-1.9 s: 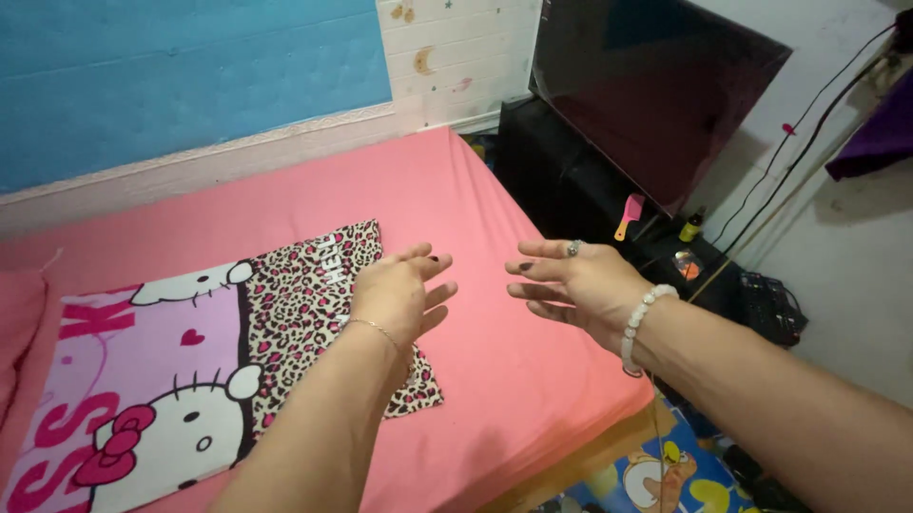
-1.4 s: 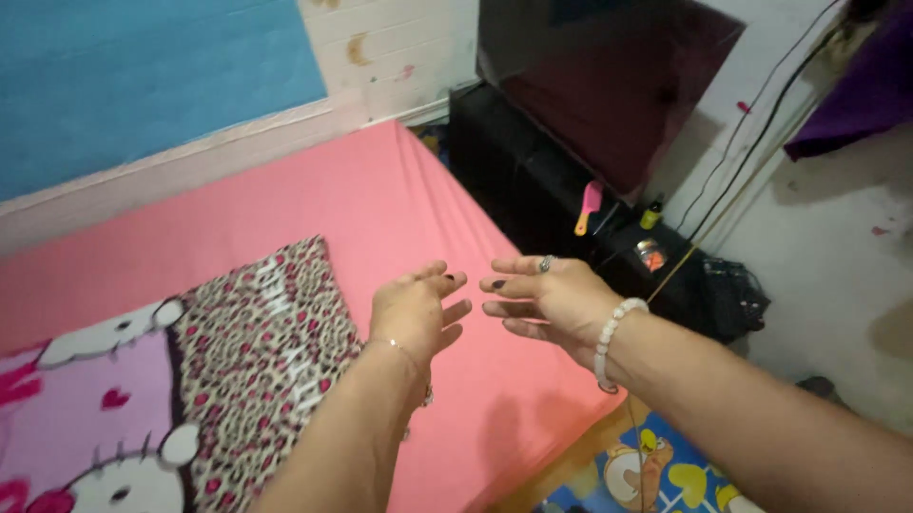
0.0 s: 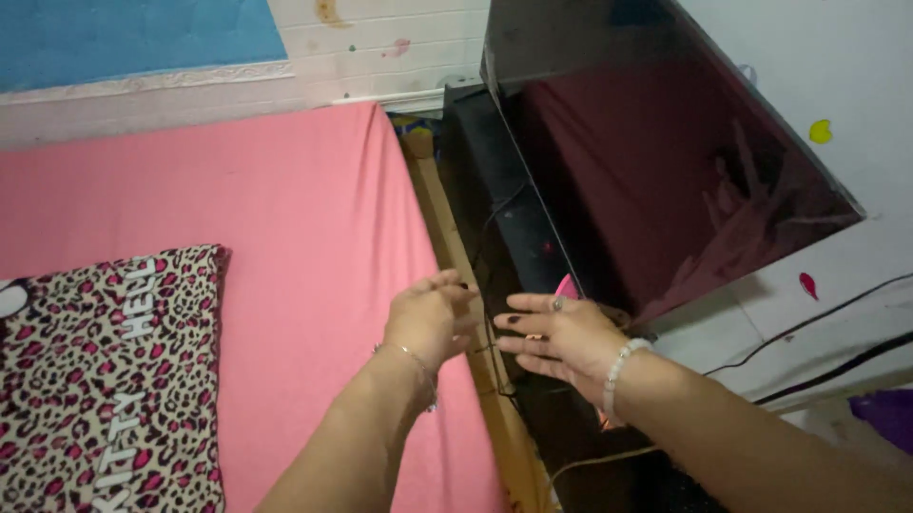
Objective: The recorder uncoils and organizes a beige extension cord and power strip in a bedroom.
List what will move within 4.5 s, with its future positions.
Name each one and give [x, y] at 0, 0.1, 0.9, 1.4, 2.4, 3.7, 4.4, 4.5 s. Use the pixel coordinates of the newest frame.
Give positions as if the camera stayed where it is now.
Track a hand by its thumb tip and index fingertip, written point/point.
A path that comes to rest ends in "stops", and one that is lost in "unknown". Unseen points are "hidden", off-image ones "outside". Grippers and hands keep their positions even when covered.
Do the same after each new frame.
pink comb with yellow handle: [565, 289] [565, 289] [565, 289] [565, 289] [583, 298] [171, 369] outside outside
left hand: [460, 293]/[463, 271] [457, 291]/[459, 265] [448, 324]/[460, 297] [466, 344]/[480, 320] [547, 316]/[556, 330] [4, 408]/outside outside outside
right hand: [527, 317]/[510, 303] [522, 315]/[513, 299] [521, 365]/[525, 337] [540, 377]/[534, 363] [550, 324]/[546, 327] [283, 360]/[282, 367] outside outside

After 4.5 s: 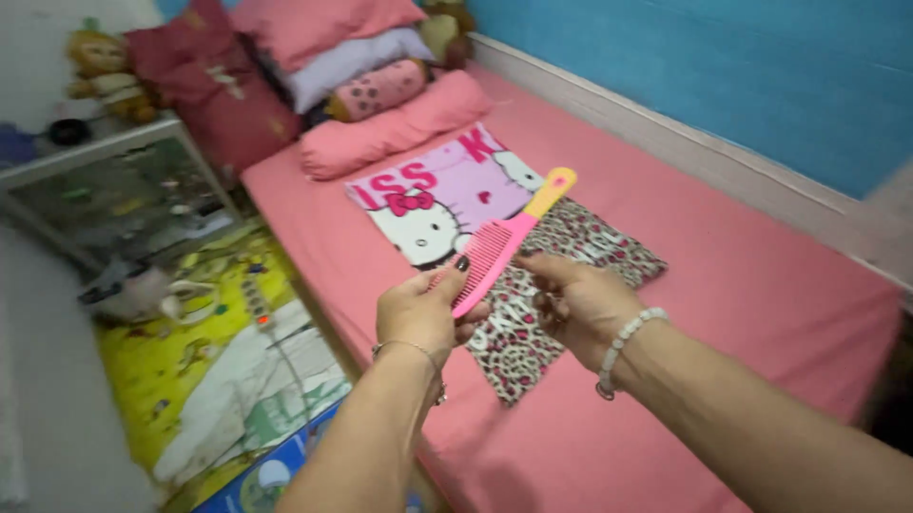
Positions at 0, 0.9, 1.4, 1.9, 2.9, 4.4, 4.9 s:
pink comb with yellow handle: [511, 238] [174, 230] [25, 185] outside outside [85, 93] [62, 87]
left hand: [460, 270]/[468, 274] [129, 255]/[138, 259] [8, 208]/[18, 209] [77, 145]/[83, 146] [42, 80]/[53, 74] [112, 108]/[115, 113] [101, 133]/[106, 133]
right hand: [530, 258]/[536, 270] [288, 227]/[297, 211] [129, 213]/[146, 201] [59, 126]/[78, 127] [68, 77]/[64, 83] [144, 120]/[144, 125] [118, 125]/[117, 131]

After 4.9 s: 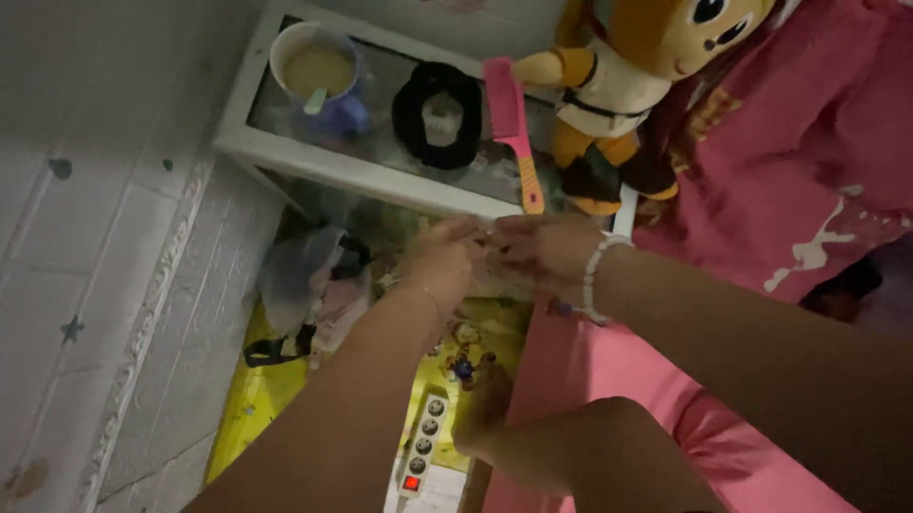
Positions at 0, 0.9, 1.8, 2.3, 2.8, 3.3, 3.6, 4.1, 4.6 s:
translucent plastic bag with black handles: [314, 289] [314, 289] [314, 289] [358, 259] [343, 275] [372, 294] [378, 286] [388, 293] [391, 287]
left hand: [465, 248]/[474, 217] [369, 348]/[388, 331] [378, 367]/[363, 341] [357, 367]/[337, 344] [309, 348]/[276, 350] [339, 357]/[312, 365] [339, 353]/[334, 343] [304, 353]/[321, 345] [314, 341]/[317, 336]
right hand: [506, 246]/[492, 225] [453, 383]/[430, 375] [411, 390]/[412, 353] [372, 378]/[376, 340] [380, 390]/[370, 382] [391, 341]/[394, 317] [399, 337]/[398, 322] [414, 338]/[422, 313] [423, 312]/[421, 297]

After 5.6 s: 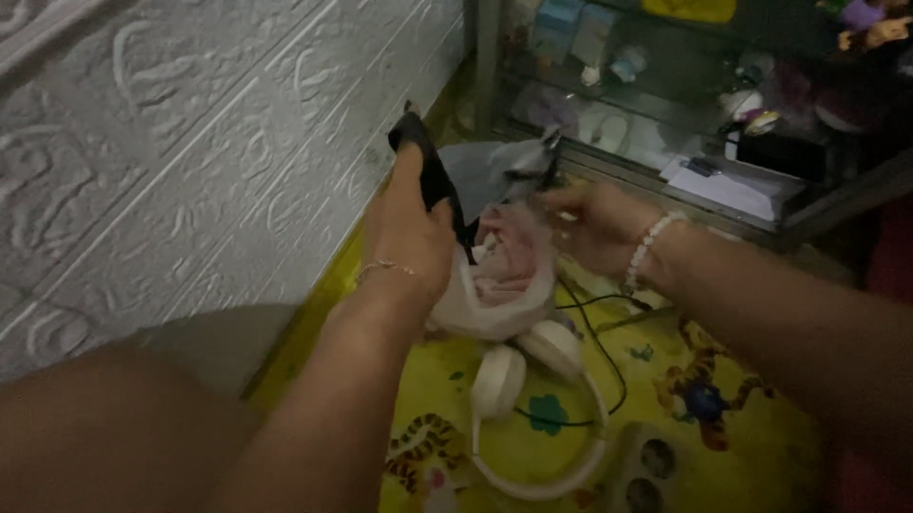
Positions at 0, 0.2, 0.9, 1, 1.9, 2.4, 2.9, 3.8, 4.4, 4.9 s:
translucent plastic bag with black handles: [492, 242] [502, 239] [497, 256] [500, 260] [465, 270] [488, 278] [480, 279] [465, 268] [464, 270] [459, 258]
left hand: [439, 207]/[418, 142] [465, 207]/[437, 133] [430, 146]/[431, 127] [442, 166]/[453, 132] [469, 219]/[459, 183] [457, 227]/[459, 196] [467, 225]/[450, 207] [401, 229]/[395, 233] [383, 245]/[368, 251] [511, 324]/[437, 251]
right hand: [540, 195]/[529, 200] [557, 164]/[551, 162] [501, 159]/[492, 88] [500, 156]/[480, 135] [493, 202]/[479, 184] [470, 203]/[462, 203] [478, 269]/[477, 206] [566, 239]/[573, 250] [542, 243]/[567, 235] [504, 275]/[501, 252]

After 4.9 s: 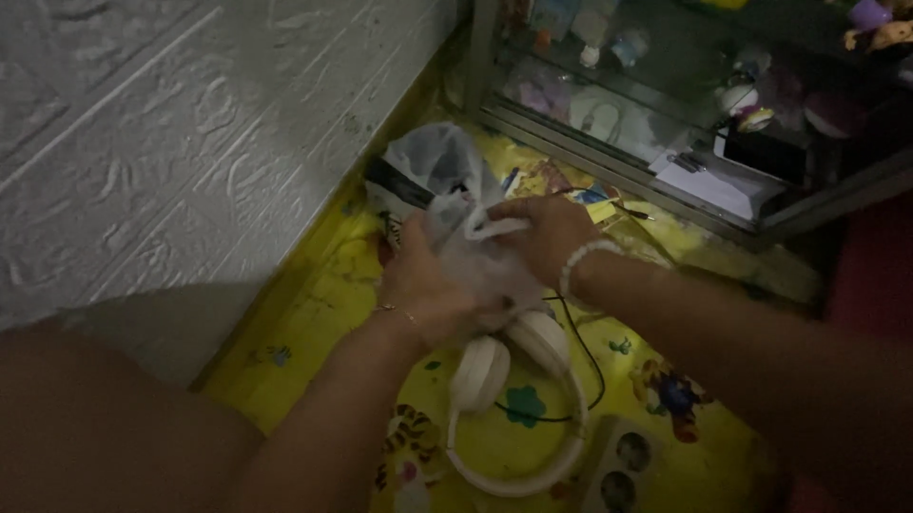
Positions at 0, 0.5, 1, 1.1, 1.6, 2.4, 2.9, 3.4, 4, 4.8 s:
translucent plastic bag with black handles: [449, 221] [427, 248] [417, 235] [414, 233] hidden hidden hidden hidden hidden hidden
cream over-ear headphones: [515, 393] [515, 393] [515, 393] [515, 393] [520, 358] [511, 250] [489, 252] [510, 191] hidden hidden
black audio cable: [588, 351] [588, 351] [588, 351] [588, 351] [588, 351] [560, 323] [531, 319] [566, 208] hidden hidden
left hand: [504, 296]/[425, 212] [478, 272]/[386, 216] [455, 266]/[394, 222] [450, 264]/[396, 222] [462, 304]/[432, 235] [460, 263]/[446, 257] [443, 218]/[419, 221] [480, 153]/[431, 158] outside unknown
right hand: [496, 243]/[494, 218] [451, 268]/[425, 243] [542, 342]/[560, 330] [545, 330]/[550, 327] [551, 351]/[564, 322] [597, 254]/[576, 263] [604, 285]/[602, 257] [642, 236]/[633, 232] outside unknown

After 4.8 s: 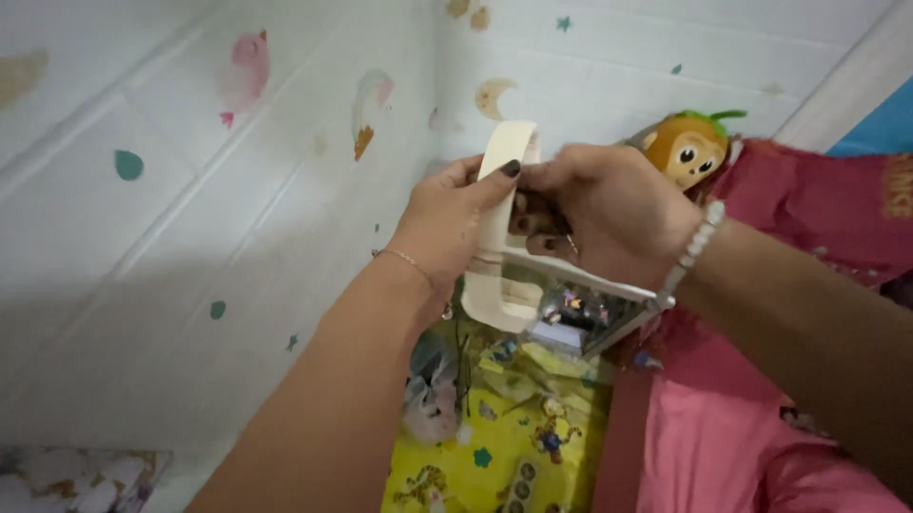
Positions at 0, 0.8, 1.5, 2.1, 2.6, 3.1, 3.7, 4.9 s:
cream over-ear headphones: [499, 228] [490, 141] [496, 123] [488, 205] [473, 203] [543, 159] [464, 168] outside
black audio cable: [564, 231] [580, 239] [583, 174] [510, 127] [505, 116] [469, 184] [372, 200] [601, 181]
left hand: [507, 166]/[514, 164] outside outside [545, 130]/[535, 141] [561, 125]/[544, 87] [542, 29]/outside [485, 51]/[466, 75] outside
right hand: [543, 174]/[511, 188] [621, 129]/[593, 148] [619, 16]/[571, 41] outside [754, 241]/[766, 249] [590, 156]/[607, 94] [541, 40]/outside outside

